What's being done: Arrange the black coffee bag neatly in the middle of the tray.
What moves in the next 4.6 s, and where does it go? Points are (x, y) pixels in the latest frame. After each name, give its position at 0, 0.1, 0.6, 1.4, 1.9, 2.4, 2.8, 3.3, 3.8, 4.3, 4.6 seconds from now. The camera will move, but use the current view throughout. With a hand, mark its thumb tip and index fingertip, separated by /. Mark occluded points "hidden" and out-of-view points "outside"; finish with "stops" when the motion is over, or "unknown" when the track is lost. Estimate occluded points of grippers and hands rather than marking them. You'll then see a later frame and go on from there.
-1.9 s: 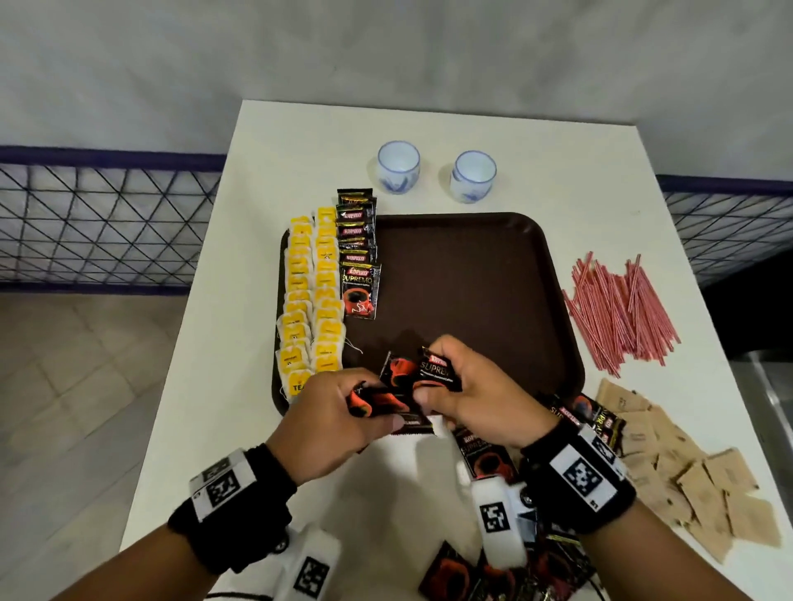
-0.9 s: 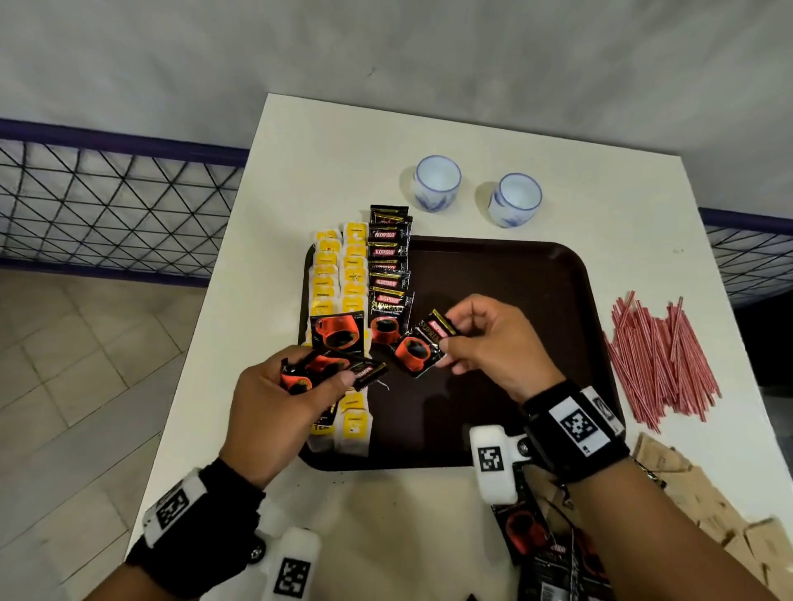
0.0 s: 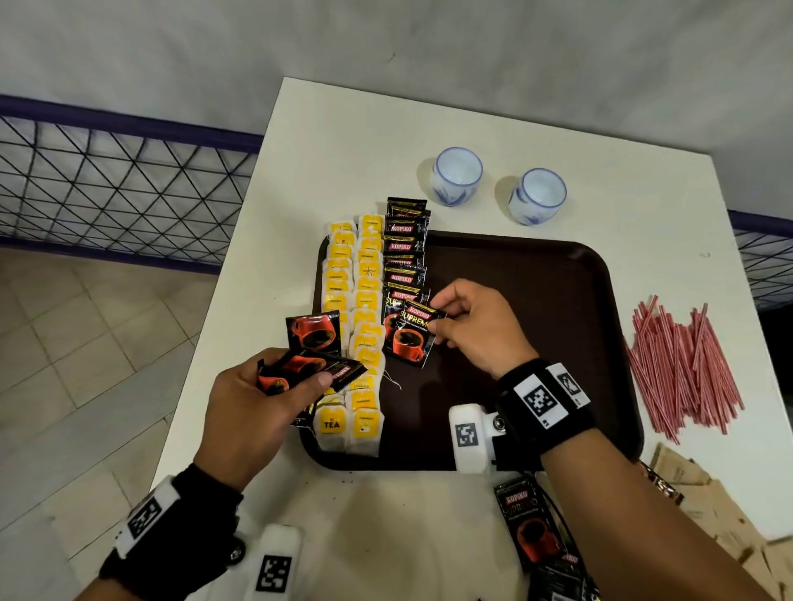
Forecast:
black coffee sachet: (313, 333) (313, 333) (316, 336) (393, 325) (453, 312) (454, 323) (464, 325) (414, 345) stops
black coffee sachet: (307, 372) (307, 372) (311, 376) (359, 362) (374, 327) (397, 340) (326, 309) (307, 344) (332, 349) (376, 314) (378, 315)
left hand: (322, 377)/(314, 360) (321, 376)/(312, 358) (326, 379)/(318, 362) (375, 373)/(371, 354) (402, 341)/(399, 322) (408, 345)/(412, 335) (346, 319)/(340, 296) (321, 355)/(315, 339) (351, 363)/(347, 335) (393, 334)/(385, 302) (396, 332)/(388, 299)
right hand: (430, 326)/(432, 309) (428, 322)/(426, 303) (413, 311)/(421, 293) (403, 322)/(400, 273) (429, 333)/(452, 328) (423, 331)/(420, 318) (463, 316)/(465, 312) (426, 329)/(434, 325) (423, 323)/(432, 318) (416, 319)/(425, 307) (418, 314)/(417, 308)

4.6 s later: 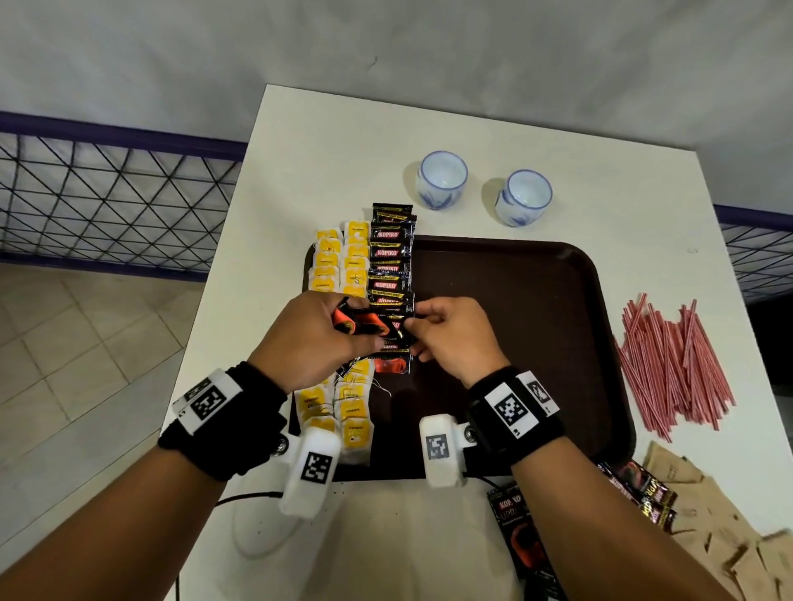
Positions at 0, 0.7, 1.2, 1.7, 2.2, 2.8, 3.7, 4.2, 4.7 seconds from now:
black coffee sachet: hidden (393, 312) (488, 342) (413, 366) (427, 373) (392, 362) (392, 371) (392, 371) hidden
black coffee sachet: hidden hidden hidden hidden hidden (310, 375) (352, 350) (403, 326) (409, 391)
black coffee sachet: (364, 323) (344, 325) (340, 325) (359, 338) (315, 360) (297, 404) (337, 395) (357, 395) (361, 421)
left hand: (383, 340)/(374, 307) (383, 307)/(355, 297) (381, 326)/(372, 311) (400, 343)/(395, 339) (355, 339)/(343, 332) (306, 340)/(312, 352) (320, 306)/(350, 311) (385, 335)/(381, 349) (398, 377)/(396, 375)
right hand: (407, 320)/(405, 314) (406, 333)/(414, 329) (495, 325)/(503, 328) (431, 350)/(432, 347) (444, 347)/(441, 349) (410, 336)/(422, 334) (403, 322)/(408, 330) (435, 321)/(444, 320) (417, 375)/(426, 371)

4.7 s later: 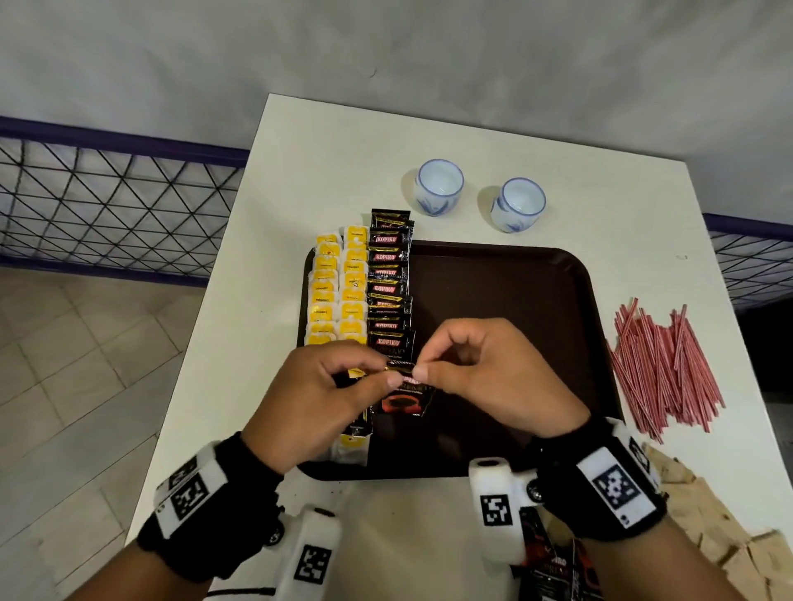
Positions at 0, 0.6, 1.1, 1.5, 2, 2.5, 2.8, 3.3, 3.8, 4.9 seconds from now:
black coffee sachet: (406, 389) (399, 383) (389, 378) hidden hidden hidden hidden hidden hidden hidden
black coffee sachet: (359, 419) (298, 395) (322, 396) (385, 401) (400, 393) (388, 389) stops
black coffee sachet: hidden hidden hidden hidden hidden hidden hidden hidden outside (666, 586)
black coffee sachet: hidden hidden hidden hidden hidden hidden hidden (534, 540) (544, 561) outside
black coffee sachet: hidden hidden hidden hidden hidden hidden hidden (590, 508) (608, 502) (608, 502)
left hand: (395, 376)/(393, 374) (298, 357)/(316, 362) (308, 378)/(318, 369) (371, 383)/(382, 375) (345, 416)/(355, 412) (346, 432)/(357, 425) (350, 432)/(361, 426) (508, 565)/(518, 530) (500, 548)/(560, 534) outside/(555, 576)
right hand: (414, 374)/(423, 370) (422, 370)/(424, 370) (404, 356)/(412, 351) (393, 380)/(397, 375) (413, 372)/(416, 371) (395, 367)/(411, 361) (395, 364)/(418, 356) (595, 503)/(612, 507) outside/(592, 539) (622, 537)/(628, 523)

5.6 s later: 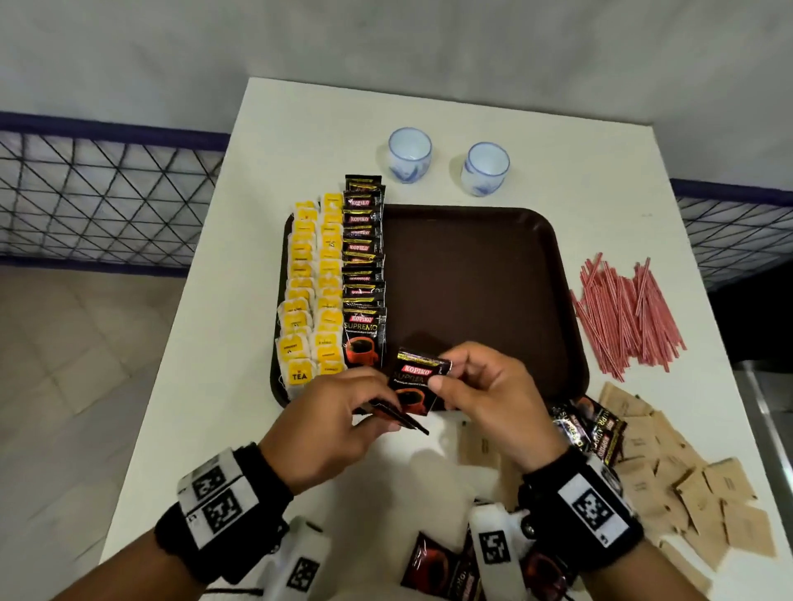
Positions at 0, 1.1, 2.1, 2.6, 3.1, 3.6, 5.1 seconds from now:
black coffee sachet: (418, 382) (354, 345) (356, 344) (356, 344) hidden hidden hidden
black coffee sachet: hidden hidden (339, 363) (384, 311) (375, 324) (367, 324) (358, 353)
black coffee sachet: (396, 414) (301, 356) (324, 350) (309, 309) (346, 335) (339, 334) (330, 317)
left hand: (400, 425)/(407, 413) (303, 367)/(312, 341) (323, 364)/(335, 342) (314, 319)/(321, 302) (371, 338)/(372, 334) (365, 341)/(370, 331) (331, 331)/(336, 335)
right hand: (432, 383)/(439, 379) (383, 338)/(386, 340) (390, 323)/(391, 327) (411, 325)/(414, 323) (414, 326)/(412, 314) (407, 322)/(407, 322) (383, 332)/(381, 333)

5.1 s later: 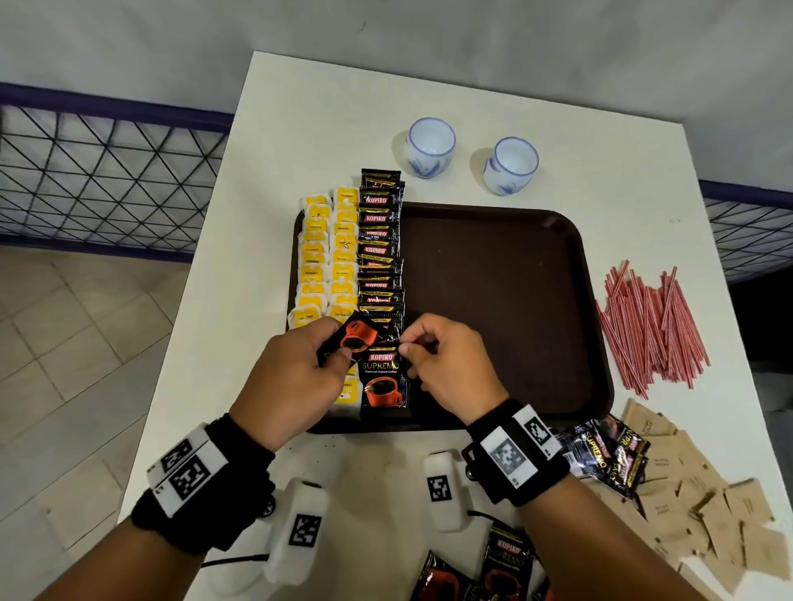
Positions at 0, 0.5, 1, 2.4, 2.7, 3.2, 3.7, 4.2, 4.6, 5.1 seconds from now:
black coffee sachet: (353, 337) (349, 336) (380, 346) (384, 386) stops
black coffee sachet: (587, 449) (587, 449) hidden (578, 451) (578, 452) (613, 459) (672, 426) (589, 412) (496, 328) (512, 251)
black coffee sachet: (623, 451) (623, 451) (623, 451) (623, 443) (618, 443) (624, 435) (683, 403) (583, 385) (471, 312) (411, 276)
left hand: (349, 346)/(357, 354) (344, 341)/(353, 350) (361, 332)/(361, 316) (380, 369)/(400, 359) (373, 372)/(388, 359) (384, 366)/(392, 343) (425, 357)/(433, 346) (512, 389)/(517, 360) (481, 334)/(467, 314) (426, 307)/(420, 265)
right hand: (402, 345)/(400, 347) (402, 340)/(408, 335) (409, 354)/(413, 351) (582, 463)/(624, 413) (580, 466)/(612, 433) (612, 462)/(624, 443) (661, 428)/(688, 417) (582, 409)/(589, 392) (492, 322)/(499, 305) (520, 251)/(528, 217)

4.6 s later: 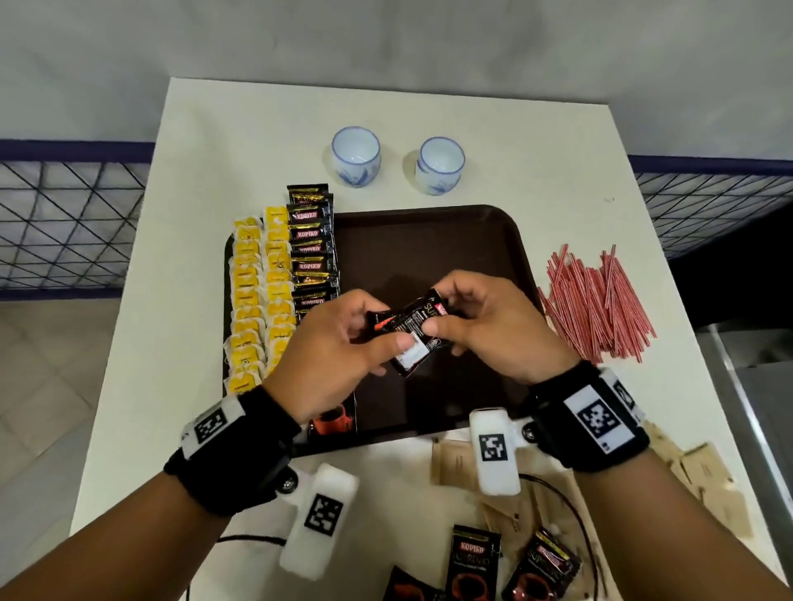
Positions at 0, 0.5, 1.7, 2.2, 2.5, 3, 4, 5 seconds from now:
black coffee sachet: (415, 335) (429, 251) (347, 200) (339, 201) (338, 200) (317, 167) stops
black coffee sachet: hidden (358, 299) (284, 286) (285, 286) (286, 282) (304, 247) (356, 219) (337, 191)
black coffee sachet: (388, 322) (318, 287) (236, 266) (236, 266) (237, 262) (254, 231) (255, 219) (294, 209)
left hand: (411, 341)/(396, 322) (355, 320)/(344, 279) (281, 309)/(269, 277) (283, 309)/(271, 276) (282, 304)/(272, 272) (290, 263)/(289, 244) (250, 260)/(263, 251) (297, 255)/(300, 245)
right hand: (423, 326)/(427, 309) (448, 251)/(449, 217) (369, 189)/(366, 180) (365, 189)/(368, 175) (369, 190)/(372, 177) (339, 214)/(343, 212) (378, 202)/(377, 198) (344, 234)/(343, 225)

